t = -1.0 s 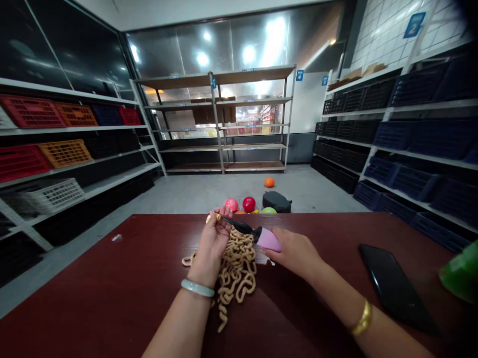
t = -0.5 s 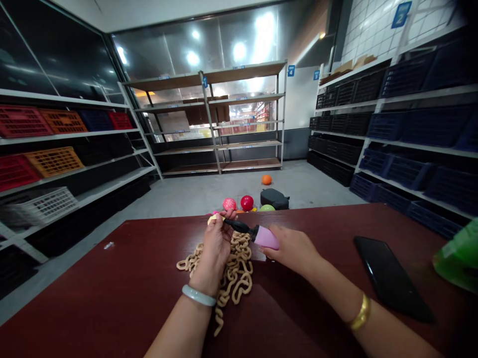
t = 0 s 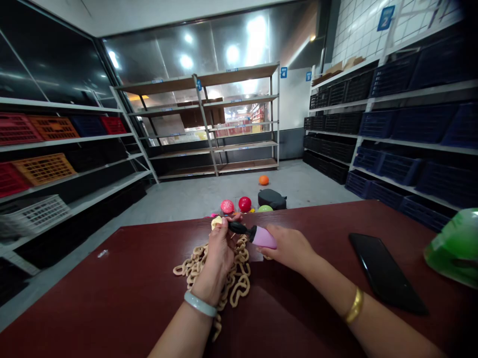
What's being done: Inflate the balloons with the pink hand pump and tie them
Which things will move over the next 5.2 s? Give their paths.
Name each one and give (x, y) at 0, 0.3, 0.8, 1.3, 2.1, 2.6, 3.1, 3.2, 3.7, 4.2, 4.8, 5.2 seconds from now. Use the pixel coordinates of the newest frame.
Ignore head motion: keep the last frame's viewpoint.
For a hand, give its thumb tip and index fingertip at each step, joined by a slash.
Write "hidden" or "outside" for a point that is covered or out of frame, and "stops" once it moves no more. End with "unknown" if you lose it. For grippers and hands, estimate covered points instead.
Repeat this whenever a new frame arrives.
pale yellow balloon: (217, 223) (215, 223) (213, 223) (215, 224) (212, 222) (213, 226) (173, 216) (176, 214) (206, 215) (196, 214) (181, 218) (206, 213)
left hand: (229, 218)/(231, 220) (232, 217)/(235, 215) (222, 215)/(228, 216) (231, 218)/(235, 218) (224, 217)/(224, 211) (226, 217)/(230, 221) (192, 213)/(194, 217) (195, 213)/(198, 217) (229, 218)/(230, 217) (214, 215)/(216, 219) (202, 215)/(205, 220) (230, 219)/(230, 222)
right hand: (260, 249)/(264, 232) (259, 248)/(263, 231) (257, 250)/(261, 232) (257, 251)/(264, 241) (257, 253)/(261, 237) (256, 254)/(260, 239) (258, 256)/(262, 245) (257, 256)/(262, 244) (254, 255)/(260, 244) (254, 256)/(256, 237) (260, 254)/(262, 237) (255, 254)/(257, 234)

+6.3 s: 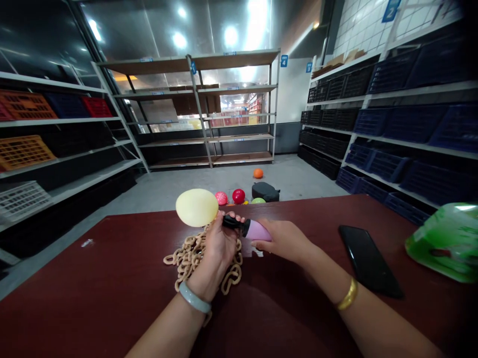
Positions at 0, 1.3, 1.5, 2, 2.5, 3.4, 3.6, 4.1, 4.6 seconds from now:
pale yellow balloon: (196, 207) (180, 205) (151, 209) (178, 200) (167, 199) (181, 203) (163, 202) (139, 210) (166, 203)
pink hand pump: (263, 233) (261, 234) (263, 234) (258, 247) (250, 258) (256, 253) (255, 254) (268, 243) (255, 242)
left hand: (224, 211)/(226, 214) (207, 207)/(209, 211) (184, 203)/(189, 208) (212, 207)/(213, 212) (205, 203)/(202, 212) (222, 211)/(219, 221) (205, 205)/(203, 213) (193, 206)/(192, 215) (212, 207)/(212, 216)
right hand: (252, 245)/(256, 229) (252, 245)/(255, 230) (256, 246)/(257, 231) (246, 250)/(252, 242) (237, 264)/(242, 252) (242, 260)/(245, 246) (243, 263)/(244, 248) (258, 262)/(264, 245) (246, 255)/(254, 239)

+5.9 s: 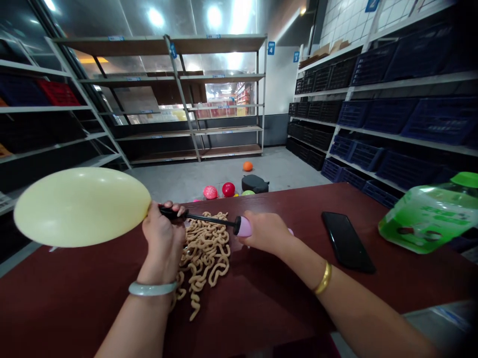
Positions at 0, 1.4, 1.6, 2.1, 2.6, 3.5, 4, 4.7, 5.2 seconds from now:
pale yellow balloon: (82, 207) (131, 206) (143, 200) (71, 210) (139, 205) (138, 209) (54, 219) (134, 195) (68, 213)
left hand: (162, 199)/(160, 206) (209, 207)/(210, 215) (206, 205)/(208, 213) (162, 200)/(165, 208) (207, 206)/(210, 213) (211, 208)/(212, 214) (154, 202)/(157, 209) (201, 204)/(200, 210) (165, 200)/(166, 206)

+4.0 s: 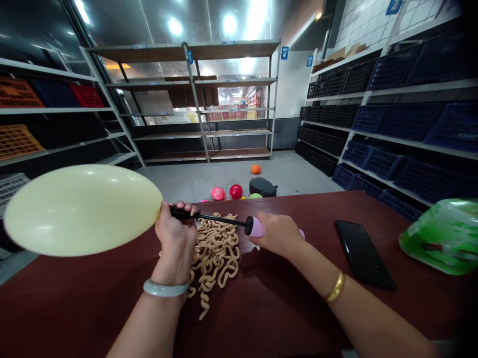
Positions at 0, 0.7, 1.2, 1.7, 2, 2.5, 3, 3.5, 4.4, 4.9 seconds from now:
pale yellow balloon: (84, 210) (153, 192) (96, 205) (155, 200) (99, 203) (153, 200) (128, 195) (124, 196) (155, 188) (159, 193)
pink hand pump: (264, 229) (260, 231) (265, 228) (261, 232) (263, 230) (265, 232) (261, 232) (265, 232) (258, 236) (282, 220)
left hand: (169, 200)/(172, 206) (213, 204)/(213, 210) (179, 198)/(181, 204) (221, 205)/(221, 211) (177, 195)/(180, 203) (215, 204)/(217, 209) (194, 201)/(194, 205) (200, 201)/(201, 206) (209, 203)/(211, 206) (201, 201)/(206, 196)
right hand: (250, 235)/(260, 223) (245, 236)/(255, 226) (251, 235)/(260, 223) (247, 236)/(257, 226) (249, 236)/(258, 224) (251, 235)/(260, 225) (246, 240)/(256, 228) (248, 240)/(260, 226) (246, 239)/(242, 218) (275, 224)/(274, 211)

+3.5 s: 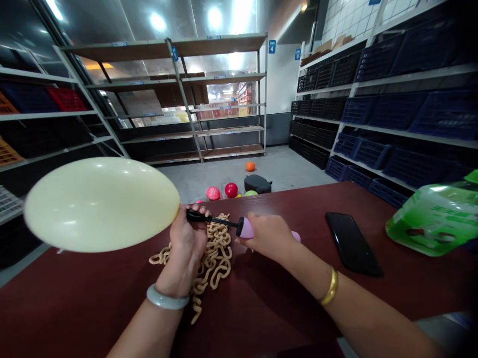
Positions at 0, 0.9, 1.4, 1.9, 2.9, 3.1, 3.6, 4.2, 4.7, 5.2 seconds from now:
pale yellow balloon: (102, 205) (138, 194) (144, 199) (195, 195) (198, 179) (150, 165) (144, 175) (116, 184) (171, 181) (176, 178)
pink hand pump: (255, 231) (248, 235) (274, 217) (287, 229) stops
piece of tan cord: hidden hidden hidden hidden hidden hidden hidden (177, 218) (177, 216) (185, 211)
left hand: (188, 204)/(189, 209) (198, 205)/(200, 208) (190, 203)/(195, 198) (230, 214)/(229, 210) (192, 194)/(194, 199) (147, 189)/(154, 205) (143, 203)/(145, 216) (144, 203)/(147, 210) (177, 207)/(179, 208) (189, 207)/(190, 213)
right hand: (240, 239)/(252, 225) (237, 239)/(233, 218) (267, 221)/(266, 209) (229, 223)/(231, 221) (203, 213)/(202, 211) (208, 221)/(208, 222) (185, 231)/(184, 231) (178, 218)/(183, 217) (182, 209)/(186, 209) (190, 206)/(194, 207)

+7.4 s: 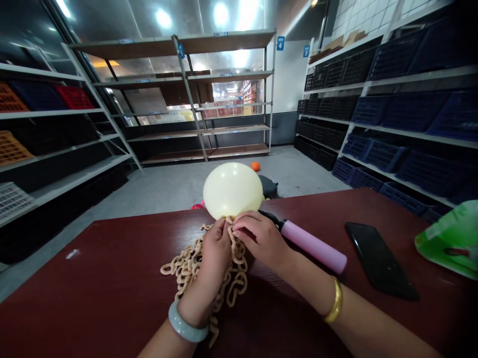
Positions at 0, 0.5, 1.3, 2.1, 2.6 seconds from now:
pale yellow balloon: (233, 191) (227, 189) (226, 178) (222, 178) (220, 181)
left hand: (233, 221)/(238, 227) (233, 225)/(236, 234) (237, 223)/(241, 227) (238, 227)/(243, 233) (238, 228)/(241, 236)
right hand: (237, 229)/(234, 234) (242, 226)/(240, 229) (246, 220)/(242, 225) (242, 223)/(242, 225) (242, 225)/(242, 229)

